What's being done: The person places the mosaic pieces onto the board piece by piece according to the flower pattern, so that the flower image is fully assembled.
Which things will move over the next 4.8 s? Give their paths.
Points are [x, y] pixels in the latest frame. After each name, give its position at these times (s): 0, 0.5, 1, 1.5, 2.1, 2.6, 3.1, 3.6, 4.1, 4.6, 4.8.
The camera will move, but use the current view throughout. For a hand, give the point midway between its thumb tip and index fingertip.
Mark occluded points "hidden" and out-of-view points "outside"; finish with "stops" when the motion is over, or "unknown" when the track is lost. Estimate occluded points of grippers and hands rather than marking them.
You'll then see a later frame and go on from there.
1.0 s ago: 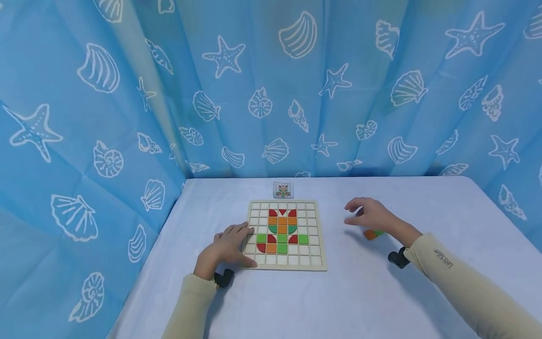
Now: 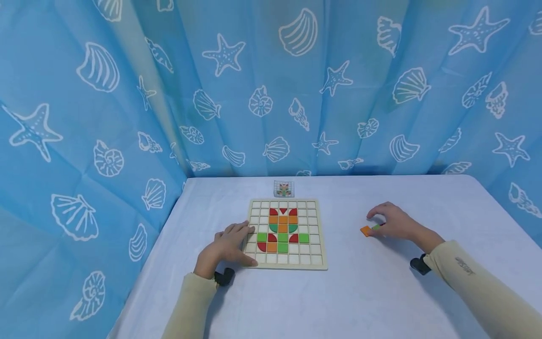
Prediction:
orange square mosaic tile: [366, 231] [357, 220] [356, 215] [351, 208] [341, 206] [319, 216] [309, 226] [298, 237] [294, 245] stops
right hand: [366, 224] [354, 214] [353, 214] [350, 211] [339, 206] [318, 214] [308, 223] [299, 232] [295, 242] stops

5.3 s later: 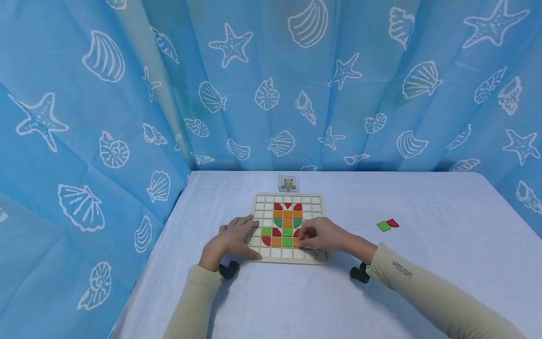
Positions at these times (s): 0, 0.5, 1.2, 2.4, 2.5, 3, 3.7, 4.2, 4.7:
red quarter-circle mosaic tile: [393, 223] [393, 223] hidden [390, 220] [390, 219] [392, 214] [342, 211] [325, 221] [312, 238]
right hand: [302, 240] [328, 227] [377, 214] [389, 219] [389, 219] [392, 212] [340, 209] [325, 218] [314, 231]

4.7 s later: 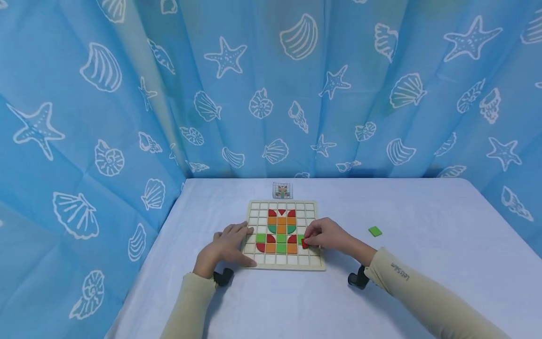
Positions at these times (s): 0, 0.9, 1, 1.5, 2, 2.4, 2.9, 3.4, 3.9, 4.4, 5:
green square mosaic tile: [375, 231] [375, 231] [375, 231] [375, 231] [375, 231] [375, 231] [375, 231] [375, 230] [374, 228] [375, 227] [349, 212]
right hand: [307, 236] [305, 244] [305, 244] [307, 240] [330, 223] [349, 214] [369, 216] [370, 229] [368, 228] [369, 228] [346, 215]

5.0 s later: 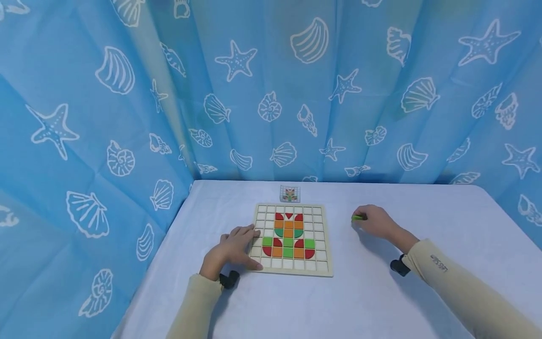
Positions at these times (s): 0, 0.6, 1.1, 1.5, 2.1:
green square mosaic tile: [357, 218] [315, 229] [295, 243] [288, 258] [287, 262]
right hand: [354, 220] [314, 227] [296, 240] [290, 254] [290, 260]

